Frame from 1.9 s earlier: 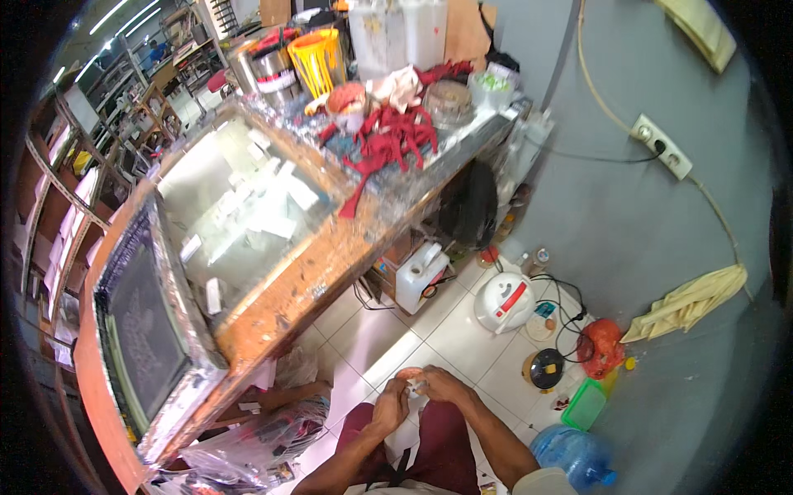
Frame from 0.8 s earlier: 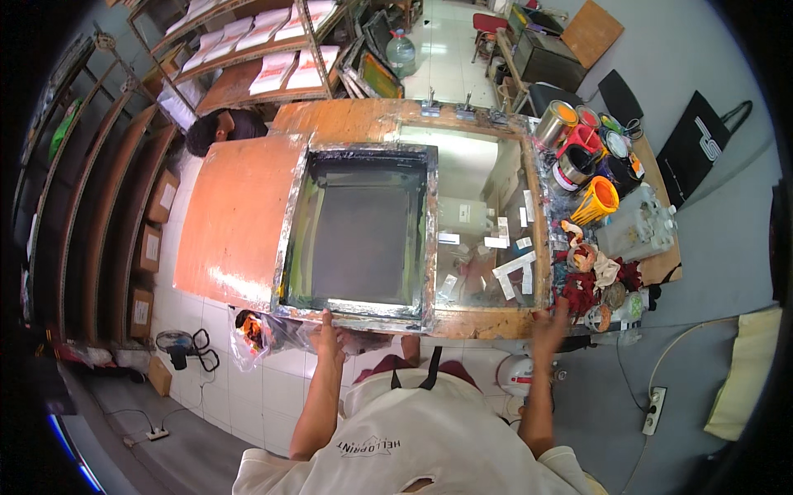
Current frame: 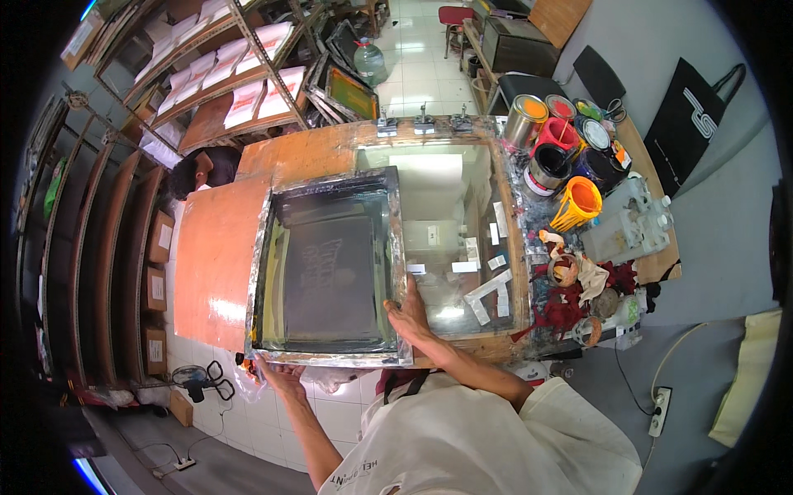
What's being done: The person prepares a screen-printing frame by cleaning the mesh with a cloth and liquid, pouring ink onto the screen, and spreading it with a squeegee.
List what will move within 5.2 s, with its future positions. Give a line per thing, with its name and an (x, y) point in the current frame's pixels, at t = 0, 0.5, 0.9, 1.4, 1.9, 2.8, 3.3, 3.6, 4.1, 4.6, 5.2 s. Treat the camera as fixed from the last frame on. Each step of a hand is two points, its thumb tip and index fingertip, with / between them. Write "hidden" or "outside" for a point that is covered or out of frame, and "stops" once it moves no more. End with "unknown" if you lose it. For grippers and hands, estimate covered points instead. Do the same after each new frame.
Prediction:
metal screen-printing frame: (330, 269) (412, 234) (432, 209) (430, 208) (428, 205) (424, 207) stops
left hand: (259, 354)/(272, 349) (316, 311)/(326, 316) (353, 275)/(352, 282) (360, 276)/(353, 286) (362, 268)/(352, 269) (360, 263)/(349, 259) stops
right hand: (389, 304)/(410, 276) (482, 275)/(497, 248) (505, 246)/(512, 220) (499, 238)/(513, 213) (495, 235)/(511, 220) (491, 232)/(505, 221) stops

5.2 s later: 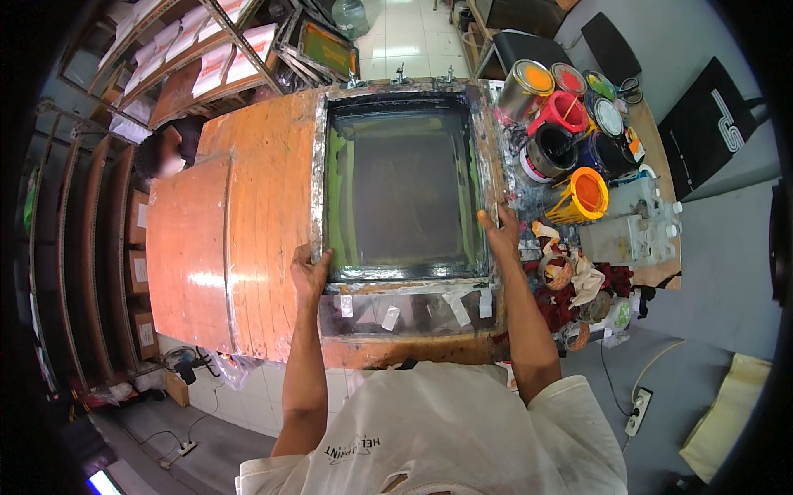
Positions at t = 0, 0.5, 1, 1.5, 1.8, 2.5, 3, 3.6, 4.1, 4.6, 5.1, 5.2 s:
left hand: (328, 251)/(321, 245) (326, 256)/(319, 248) (326, 258)/(315, 246) (325, 258)/(318, 254) (306, 218)/(295, 216) (361, 92)/(342, 97) (356, 90)/(345, 92) (366, 87)/(356, 92) (378, 97)/(360, 87) (403, 86)/(390, 88) (406, 84)/(395, 80) (403, 85)/(396, 84)
right hand: (479, 213)/(492, 200) (476, 217)/(489, 204) (479, 224)/(491, 208) (465, 172)/(486, 147) (455, 91)/(460, 80) (453, 91)/(453, 82) (447, 92)/(448, 86) stops

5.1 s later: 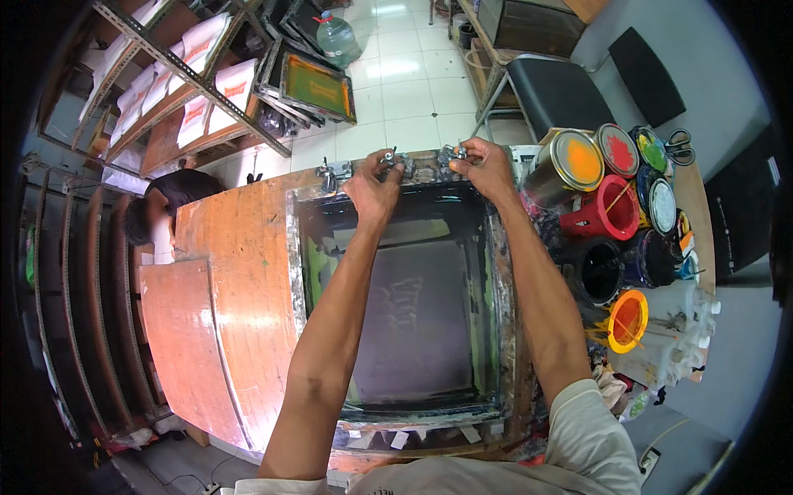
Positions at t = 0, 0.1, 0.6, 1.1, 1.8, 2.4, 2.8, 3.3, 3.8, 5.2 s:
left hand: (403, 165)/(388, 156) (399, 166)/(389, 161) (406, 175)/(383, 156) (327, 201)/(305, 178) (336, 200)/(328, 177) (338, 195)/(322, 178) (341, 187)/(324, 178) (344, 186)/(326, 177) (351, 189)/(330, 178) (355, 195)/(337, 172)
right hand: (451, 165)/(456, 149) (454, 166)/(455, 151) (443, 168)/(468, 156) (464, 187)/(474, 159) (477, 183)/(476, 159) (468, 182)/(479, 155) (452, 173)/(476, 160) (437, 191)/(439, 182) (405, 159)/(413, 115) (340, 154)/(344, 142)

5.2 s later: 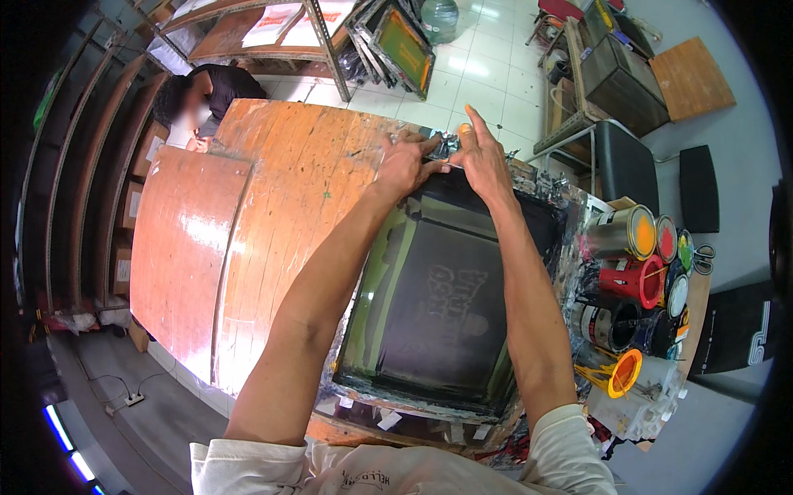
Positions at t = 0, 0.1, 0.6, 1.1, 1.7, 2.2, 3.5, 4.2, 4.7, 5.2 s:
left hand: (450, 171)/(437, 140) (449, 171)/(438, 140) (440, 169)/(439, 147) (443, 161)/(432, 147) (448, 164)/(435, 149) (453, 160)/(429, 125) (493, 180)/(489, 163) stops
right hand: (467, 128)/(466, 119) (496, 125)/(490, 124) (442, 127)/(446, 131) (443, 135)/(442, 135) (441, 126)/(440, 139) (499, 143)/(503, 149) (502, 158)/(505, 153) (520, 138)/(519, 136) (498, 156)/(499, 155) (550, 167)/(552, 157)

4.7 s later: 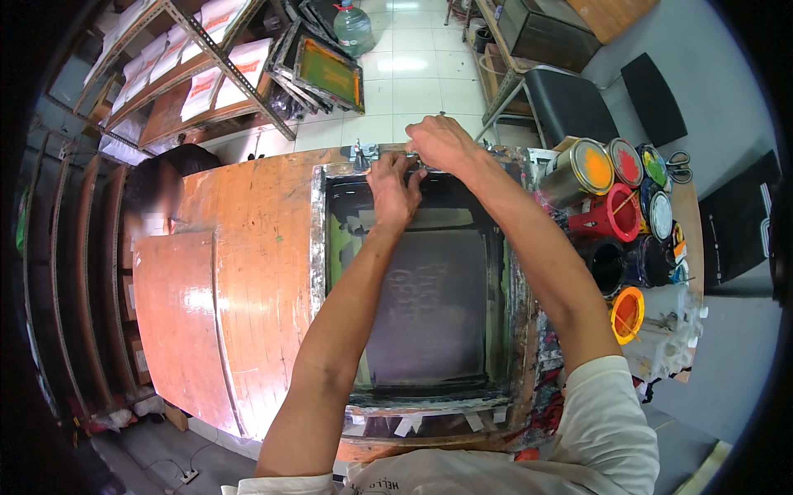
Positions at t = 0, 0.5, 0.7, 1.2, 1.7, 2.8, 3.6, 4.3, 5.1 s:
metal screen-printing frame: (416, 287) (417, 289) (416, 290) (417, 287) (415, 286) (416, 275) (427, 284) (435, 272) (431, 277)
metal clamp wing screw: (359, 152) (359, 152) (359, 152) (359, 152) (359, 152) (359, 152) (362, 145) (370, 138) (359, 152)
left hand: (422, 173)/(414, 160) (425, 172)/(417, 160) (423, 172)/(413, 160) (418, 177)/(408, 157) (370, 413)/(331, 399) (371, 395)/(356, 397) (380, 403)/(362, 401) (393, 402)/(372, 400) (380, 402)/(367, 398)
right hand: (421, 146)/(422, 144) (475, 136)/(475, 126) (486, 152)/(488, 144) (488, 135)/(491, 139) (488, 148)/(485, 147) (394, 191)/(385, 171) (364, 141)/(369, 134) (375, 128)/(390, 131) (433, 134)/(437, 132)

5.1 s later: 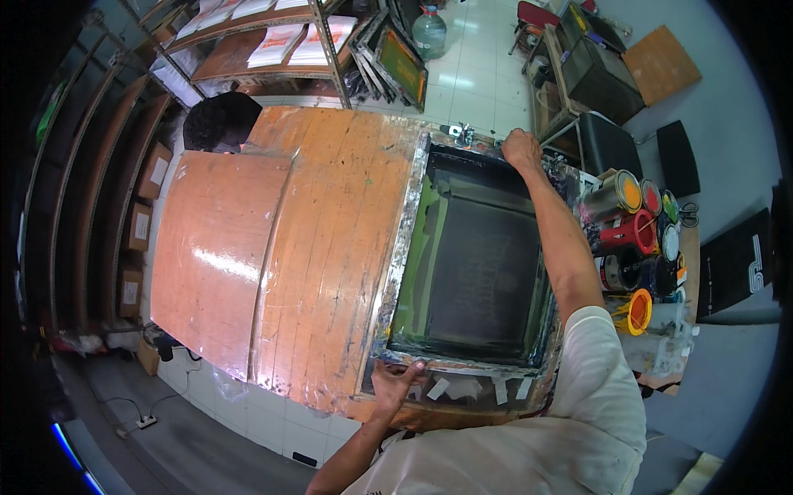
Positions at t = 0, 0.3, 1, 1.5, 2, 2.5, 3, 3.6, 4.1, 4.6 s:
left hand: (420, 361)/(401, 360) (422, 362)/(402, 362) (414, 375)/(398, 364) (421, 369)/(406, 364) (432, 362)/(412, 365) (430, 361)/(407, 364) (420, 362)/(401, 361) (431, 367)/(417, 368) (437, 373)/(421, 369) (417, 357)/(402, 359)
right hand: (513, 139)/(514, 139) (515, 141)/(513, 129) (505, 145)/(516, 144) (514, 145)/(517, 145) (515, 136)/(523, 141) (515, 139)/(524, 145) (554, 154)/(556, 155) (562, 155)/(569, 154) (567, 157)/(581, 158) (567, 188)/(577, 182)

